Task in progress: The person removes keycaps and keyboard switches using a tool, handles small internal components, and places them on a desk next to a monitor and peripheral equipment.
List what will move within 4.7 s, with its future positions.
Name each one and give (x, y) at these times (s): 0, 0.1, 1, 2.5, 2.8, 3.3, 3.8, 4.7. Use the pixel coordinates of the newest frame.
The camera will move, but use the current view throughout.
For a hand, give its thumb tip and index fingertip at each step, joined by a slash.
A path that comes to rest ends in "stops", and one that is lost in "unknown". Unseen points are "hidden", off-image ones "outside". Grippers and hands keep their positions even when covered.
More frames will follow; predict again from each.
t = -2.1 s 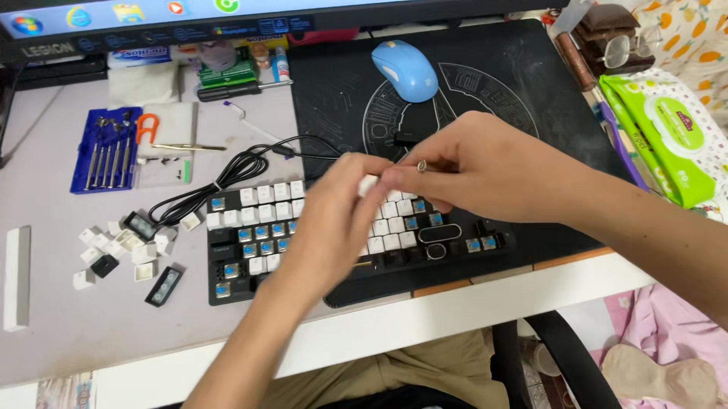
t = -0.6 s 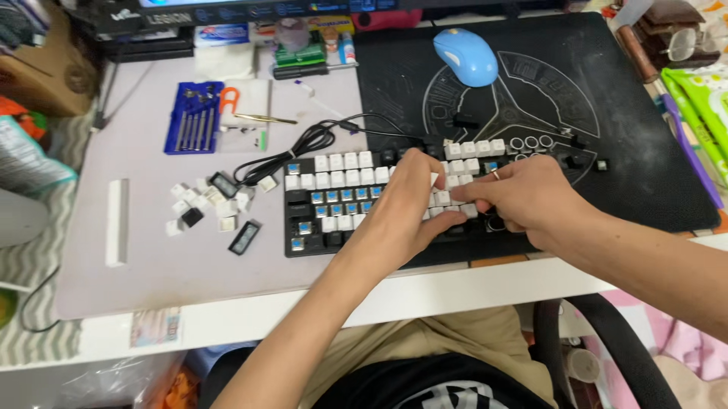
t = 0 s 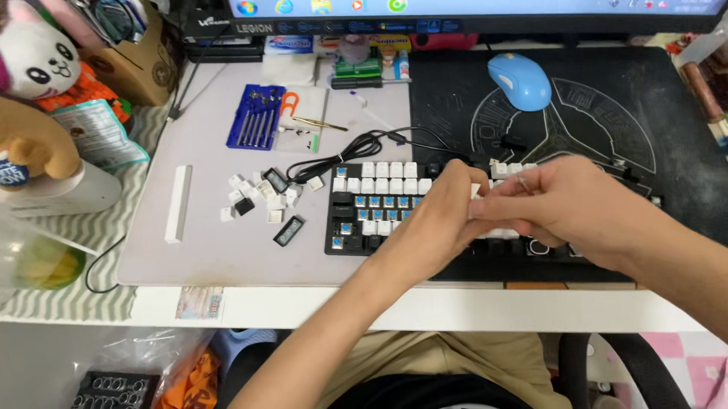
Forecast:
small silver screwdriver: (521, 182) (506, 177) (606, 144) hidden hidden (528, 135) (545, 182) hidden
white keycap: hidden hidden hidden hidden (549, 159) (515, 150) (509, 149) (509, 149)
left hand: (504, 217)/(474, 193) (489, 205)/(466, 195) (277, 192)/(276, 196) (497, 216)/(478, 201) (490, 213)/(475, 192) (460, 203)/(477, 198) (495, 131)/(468, 145) (447, 214)/(453, 204)
right hand: (468, 205)/(488, 228) (463, 199)/(467, 219) (584, 146)/(556, 162) (537, 206)/(539, 213) (551, 158)/(555, 158) (527, 139)/(535, 157) (534, 180)/(534, 187) (483, 201)/(475, 201)

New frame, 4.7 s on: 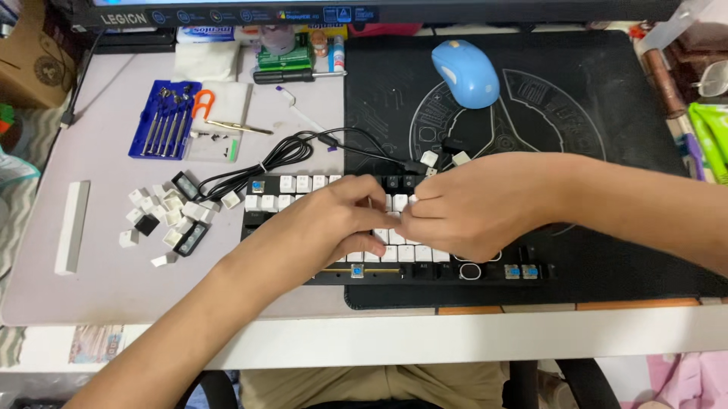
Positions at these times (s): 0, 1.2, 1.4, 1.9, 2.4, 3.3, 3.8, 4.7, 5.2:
small silver screwdriver: hidden (404, 220) (400, 221) (437, 194) (466, 172) hidden hidden (527, 126) (560, 136)
white keycap: hidden hidden hidden hidden hidden (415, 216) (411, 215) (459, 153) (459, 153)
left hand: (385, 244)/(394, 232) (379, 227)/(372, 229) (375, 232)/(382, 231) (426, 161)/(433, 163) (364, 192)/(377, 190) (402, 274)/(397, 215) (401, 279)/(395, 209) (136, 236)/(137, 241) (172, 187)/(169, 171)
right hand: (427, 227)/(420, 225) (435, 239)/(404, 230) (430, 238)/(403, 229) (462, 170)/(446, 160) (472, 165)/(439, 154) (430, 223)/(424, 212) (432, 221)/(413, 208) (506, 127)/(493, 125) (573, 108)/(542, 115)

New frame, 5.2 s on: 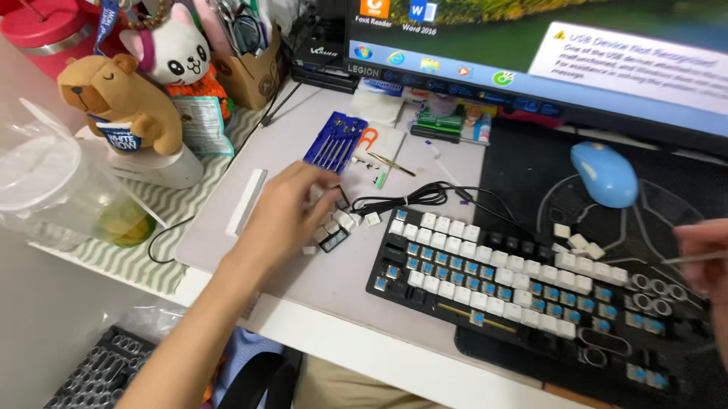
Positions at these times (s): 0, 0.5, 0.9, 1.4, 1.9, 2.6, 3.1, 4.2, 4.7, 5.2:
small silver screwdriver: (696, 258) outside outside outside outside outside (676, 285) (618, 312) (615, 309) (626, 306)
left hand: (336, 195)/(339, 183) (374, 179)/(375, 175) (369, 179)/(376, 179) (378, 173)/(389, 157) (584, 277)/(591, 275) (613, 313)/(608, 306) (598, 318)/(590, 306) (540, 308)/(580, 305) (533, 324)/(576, 302) (540, 315)/(557, 315)
right hand: (721, 237)/(676, 233) outside outside outside outside (697, 311)/(665, 310) (643, 289)/(647, 284) (605, 313)/(611, 318) (603, 311)/(609, 316) (613, 306)/(613, 313)

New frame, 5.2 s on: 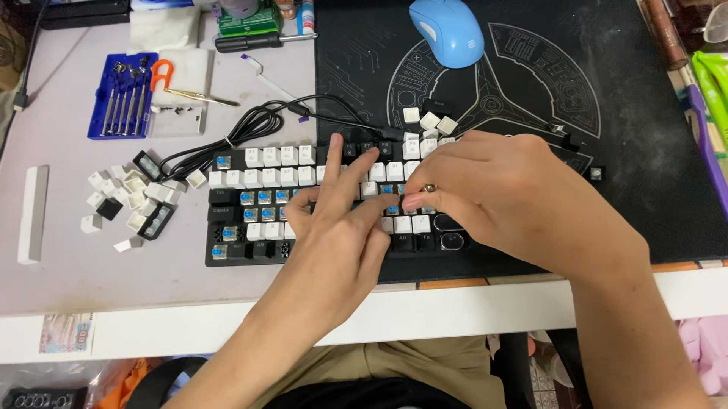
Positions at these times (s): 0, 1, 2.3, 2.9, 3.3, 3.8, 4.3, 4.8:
small silver screwdriver: (429, 189) (434, 179) hidden hidden hidden hidden (397, 159) (301, 196)
left hand: (372, 225)/(395, 217) (375, 223)/(396, 206) (222, 201)/(244, 179) (190, 127)/(193, 120) (188, 120)/(194, 117) (185, 120)/(190, 122) (210, 151)/(206, 117) (281, 217)/(288, 161)
right hand: (415, 195)/(421, 201) (417, 192)/(423, 193) (375, 198)/(408, 164) (397, 185)/(429, 176) (403, 193)/(430, 181) (392, 208)/(424, 190) (411, 163)/(404, 141) (332, 182)/(319, 183)

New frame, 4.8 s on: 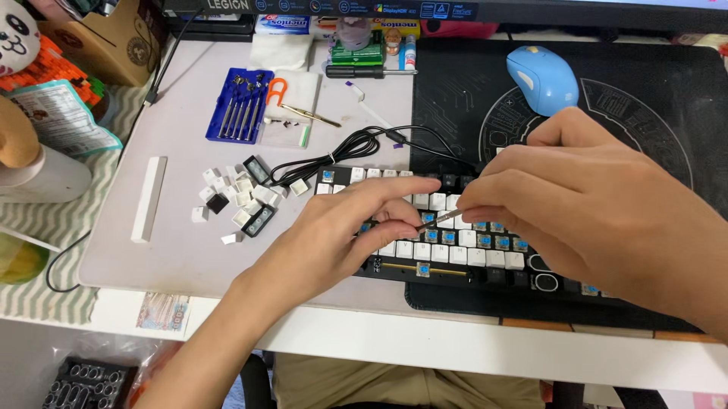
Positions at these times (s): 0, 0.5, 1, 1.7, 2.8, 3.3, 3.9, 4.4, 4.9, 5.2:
small silver screwdriver: (448, 215) hidden hidden hidden hidden hidden hidden hidden (678, 189) (700, 202)
left hand: (411, 231)/(432, 182) (431, 226)/(431, 208) (415, 236)/(429, 219) (406, 250)/(426, 197) unknown
right hand: (481, 207)/(469, 206) (479, 184)/(476, 216) (466, 193)/(481, 230) (449, 205)/(471, 231) (455, 185)/(458, 209) (429, 205)/(452, 209) (450, 207)/(450, 215) (452, 208)/(463, 227) (639, 200)/(643, 198) (707, 211)/(675, 199)

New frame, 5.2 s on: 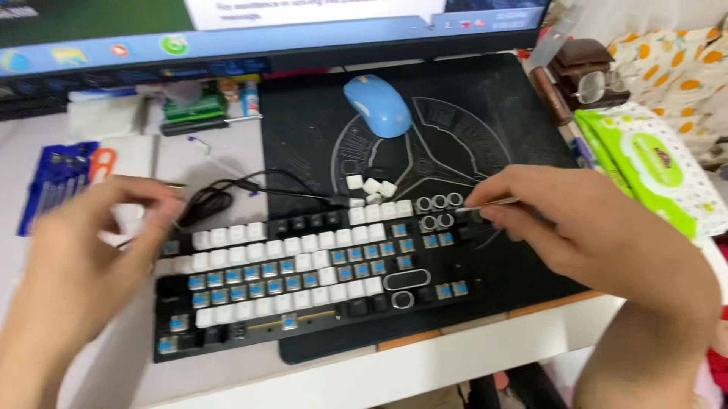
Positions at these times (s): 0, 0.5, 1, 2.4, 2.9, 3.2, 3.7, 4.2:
small silver screwdriver: (491, 204) (535, 199) (508, 217) hidden hidden hidden hidden hidden
left hand: (175, 211)/(182, 200) (428, 223)/(429, 225) (438, 227)/(438, 226) (456, 233)/(454, 233) (422, 250)/(450, 227) (427, 263)/(454, 231) (414, 253)/(433, 229) (283, 263)/(300, 242)
right hand: (496, 212)/(476, 205) (514, 208)/(526, 210) (501, 225)/(506, 221) (478, 233)/(494, 231) (468, 241)/(485, 244) (470, 237)/(476, 237) (460, 221)/(478, 224) (426, 211)/(497, 212)

